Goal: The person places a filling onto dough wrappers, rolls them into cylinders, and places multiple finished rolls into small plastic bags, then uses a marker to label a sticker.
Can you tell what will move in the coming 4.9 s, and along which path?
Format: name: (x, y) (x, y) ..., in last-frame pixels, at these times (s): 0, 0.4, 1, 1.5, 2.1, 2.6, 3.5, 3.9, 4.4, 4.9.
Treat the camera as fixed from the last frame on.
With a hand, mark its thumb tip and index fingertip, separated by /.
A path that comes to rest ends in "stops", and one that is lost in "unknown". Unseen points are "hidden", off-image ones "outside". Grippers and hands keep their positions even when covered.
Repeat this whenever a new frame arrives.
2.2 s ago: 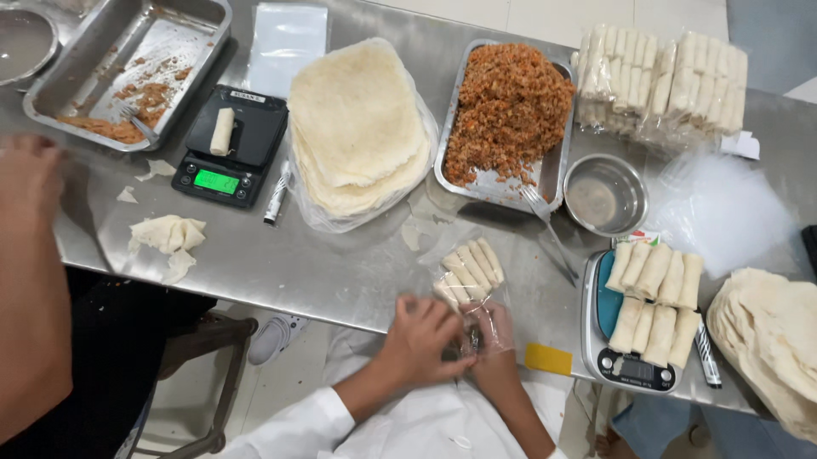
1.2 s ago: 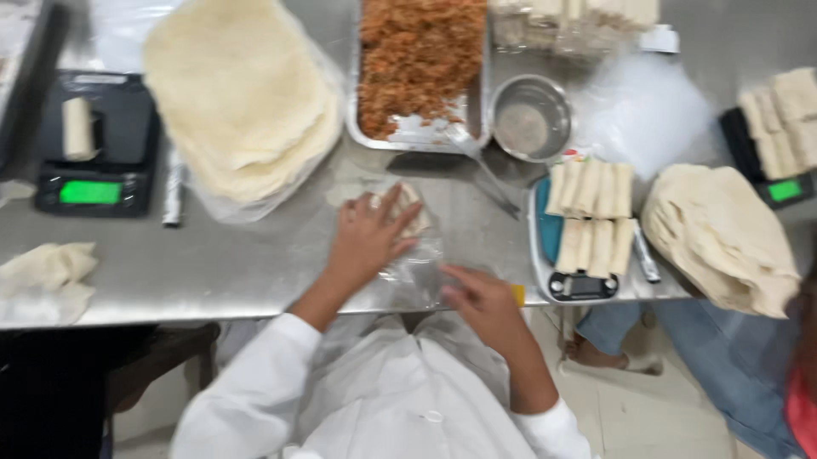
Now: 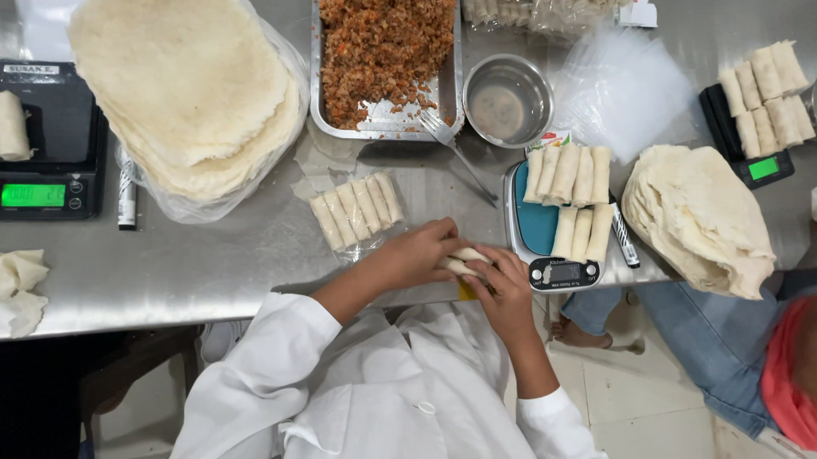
clear plastic bag of spring rolls: (359, 222) (359, 222) (359, 222) (359, 222) (359, 222) (359, 222) (374, 239) (367, 227) (362, 227) (358, 234)
bunch of four spring rolls: (466, 263) (469, 261) (464, 270) (451, 283) (449, 273) (443, 279) (395, 260) (385, 246) (379, 244) (385, 249)
left hand: (454, 283)/(464, 248) (460, 277)/(468, 240) (454, 290)/(468, 268) (438, 300)/(462, 266) (456, 302)/(454, 232) (435, 275)/(426, 234) (393, 310)/(401, 300) (385, 310)/(389, 304) (368, 311)/(371, 302) (358, 299)/(377, 271)
right hand: (463, 273)/(468, 263) (549, 244)/(566, 230) (483, 266)/(478, 249) (537, 262)/(551, 243) (445, 293)/(473, 254) (435, 312)/(458, 269) (399, 289)/(416, 259) (386, 289)/(420, 270) (355, 283)/(383, 241) (584, 232)/(589, 222)

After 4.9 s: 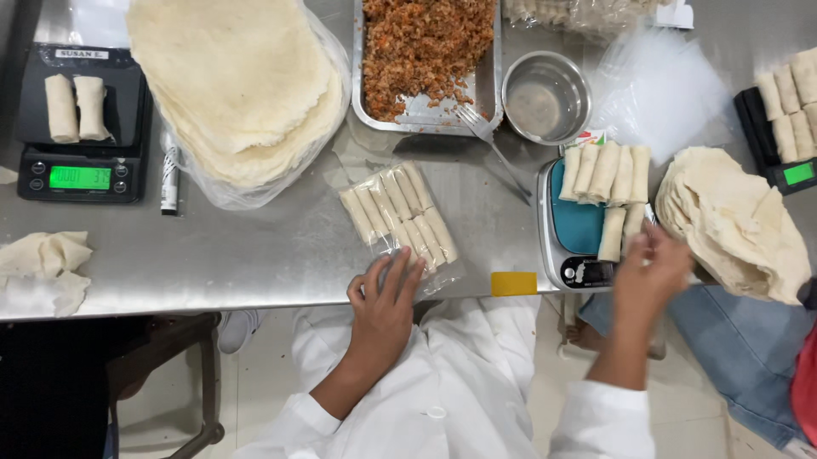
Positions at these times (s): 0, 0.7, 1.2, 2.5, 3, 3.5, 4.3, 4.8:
clear plastic bag of spring rolls: (400, 226) (405, 221) (398, 226) (396, 232) (546, 124) outside stops
clear plastic bag: hidden hidden hidden hidden hidden hidden (529, 184) (436, 229)
pair of spring rolls: (622, 231) (619, 224) (429, 289) (388, 260) hidden hidden hidden hidden
left hand: (401, 289)/(423, 262) (403, 295)/(423, 263) (404, 299)/(410, 294) (404, 316)/(396, 301) (364, 270)/(364, 264) (369, 260)/(365, 255) (550, 271)/(539, 196) (380, 262)/(383, 272)
right hand: (628, 232)/(633, 223) (620, 236)/(637, 217) (426, 299)/(437, 288) (442, 307)/(442, 294) (636, 112)/(634, 152) (644, 43)/(636, 49) (576, 223)/(570, 207) (507, 229)/(529, 221)

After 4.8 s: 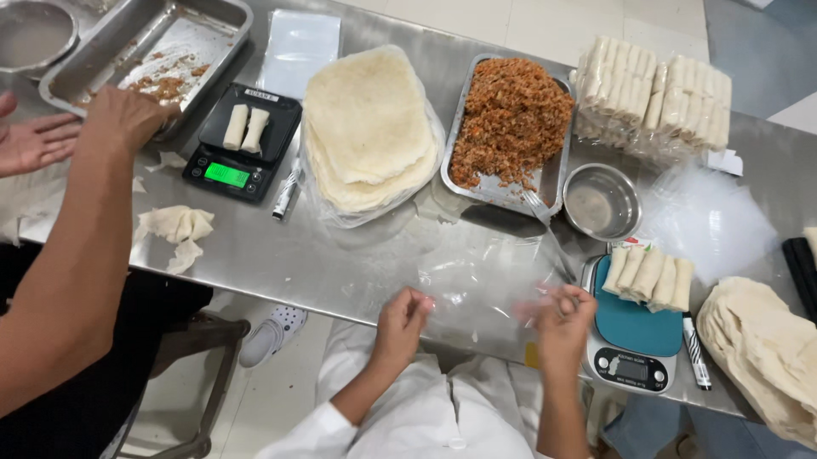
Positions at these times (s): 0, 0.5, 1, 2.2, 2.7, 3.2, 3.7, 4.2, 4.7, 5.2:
clear plastic bag: (483, 283) (468, 278) (478, 285) (490, 277) (510, 305) (496, 294) (464, 269) (452, 245) stops
bunch of four spring rolls: hidden hidden hidden hidden hidden hidden hidden (574, 298) (526, 305) (538, 307)
left hand: (428, 300)/(427, 310) (442, 306)/(439, 305) (476, 326)/(457, 326) (502, 353)/(498, 354) (510, 387)/(509, 389) (496, 383)/(490, 370) (464, 230)/(476, 218) (580, 276)/(580, 260) (519, 295)/(525, 290) (529, 320)/(535, 299)
right hand: (546, 297)/(566, 295) (461, 313)/(461, 305) (472, 336)/(473, 331) (488, 325)/(516, 278) (504, 320)/(502, 281) (478, 298)/(524, 261) (650, 340)/(618, 327) (654, 298)/(685, 289) (525, 313)/(532, 307) (626, 279)/(639, 268)

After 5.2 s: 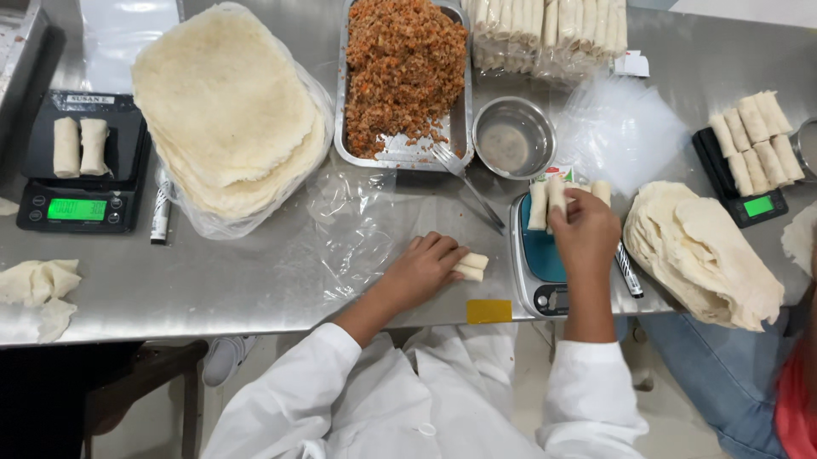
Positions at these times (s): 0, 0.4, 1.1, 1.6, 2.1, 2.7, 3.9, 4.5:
clear plastic bag: (352, 229) (352, 229) (352, 229) (351, 238) (391, 264) (371, 271) (397, 240) (397, 240)
bunch of four spring rolls: (468, 266) (450, 284) (435, 294) (397, 326) (404, 288) (346, 265) (405, 227) (405, 227)
pair of spring rolls: hidden hidden hidden hidden hidden hidden (573, 204) (474, 289)
left hand: (462, 281)/(465, 257) (449, 299)/(461, 277) (439, 313)/(449, 271) (344, 287)/(341, 278) (403, 326)/(411, 328) (408, 325)/(412, 324) (571, 206)/(600, 203) (466, 275)/(472, 273)
right hand: (550, 216)/(561, 201) (468, 273)/(459, 266) (456, 297)/(451, 267) (421, 345)/(422, 303) (417, 311)/(430, 282) (377, 279)/(375, 252) (606, 219)/(610, 221) (473, 300)/(478, 293)

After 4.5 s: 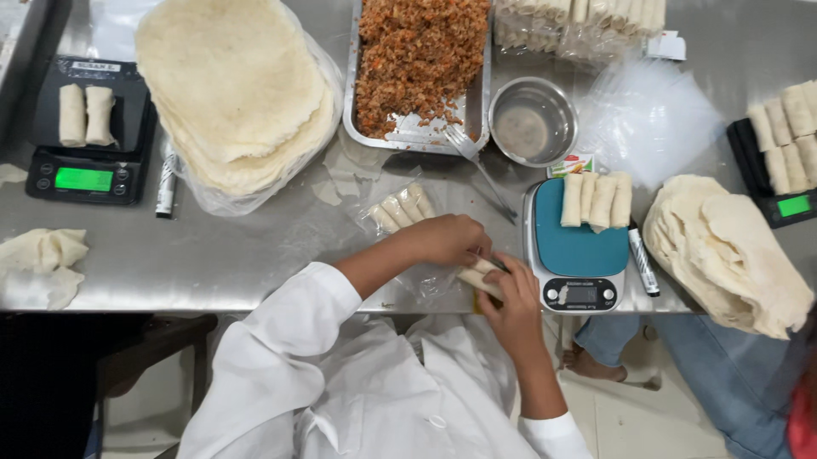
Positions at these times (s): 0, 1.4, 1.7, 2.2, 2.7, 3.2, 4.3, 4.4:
clear plastic bag: (406, 224) (432, 233) (430, 245) (426, 252) (440, 254) (439, 247) (416, 229) (416, 229)
bunch of four spring rolls: (402, 208) (402, 208) (402, 208) (402, 208) (437, 220) (443, 217) (418, 210) (418, 210)
pair of spring rolls: (483, 275) (416, 249) (405, 243) (394, 236) (413, 245) (408, 234) (384, 222) (384, 222)
bunch of four spring rolls: hidden hidden hidden (581, 200) (581, 200) (581, 200) (569, 253) (567, 251)
left hand: (475, 261)/(481, 259) (391, 232)/(387, 207) (430, 314)/(418, 314) (429, 332)/(418, 332) (429, 273)/(427, 212) (427, 280)/(432, 226) (563, 241)/(568, 237) (566, 231)/(575, 228)
right hand: (481, 287)/(487, 280) (407, 268)/(423, 257) (412, 275)/(419, 253) (422, 271)/(432, 252) (430, 289)/(448, 253) (426, 294)/(432, 255) (561, 264)/(573, 254) (562, 262)/(571, 252)

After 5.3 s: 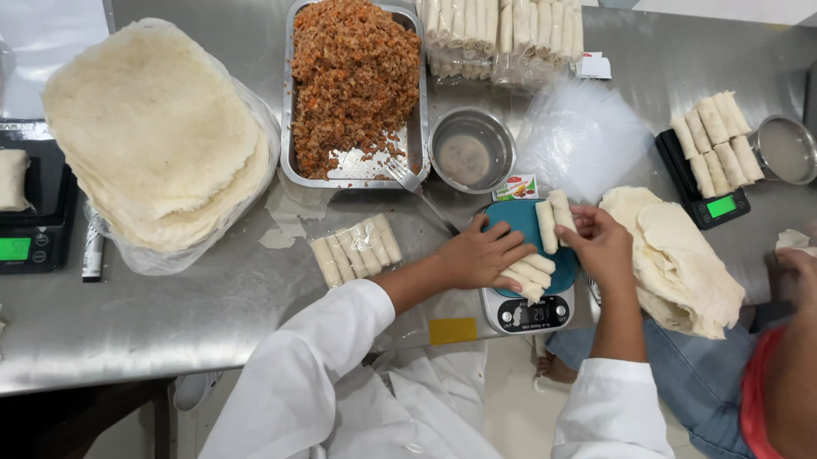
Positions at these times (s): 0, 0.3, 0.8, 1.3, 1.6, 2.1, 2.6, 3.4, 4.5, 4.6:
clear plastic bag: (361, 263) (361, 263) (361, 263) (361, 263) (361, 263) (354, 272) (364, 271) (357, 275) (356, 280) (355, 284)
bunch of four spring rolls: (530, 274) (521, 277) (518, 280) (491, 295) (449, 303) (411, 332) (387, 287) (378, 296) stops
pair of spring rolls: (555, 221) (555, 221) (555, 221) (555, 221) (555, 221) (555, 221) (555, 221) (555, 221) (391, 369) (377, 375)
left hand: (522, 292)/(533, 245) (510, 294)/(526, 262) (511, 293)/(526, 254) (492, 280)/(489, 245) (444, 281)/(445, 248) (370, 341)/(368, 345) (380, 356)/(384, 356) (350, 360)/(364, 315) (363, 357)/(362, 351) (367, 359)/(369, 352)
right hand: (557, 229)/(574, 212) (538, 266)/(537, 250) (522, 300)/(532, 258) (466, 329)/(546, 289) (434, 329)/(463, 290) (410, 374)/(424, 336) (384, 319)/(403, 288) (460, 299)/(453, 274) (402, 370)/(400, 349) (378, 359)/(377, 344)

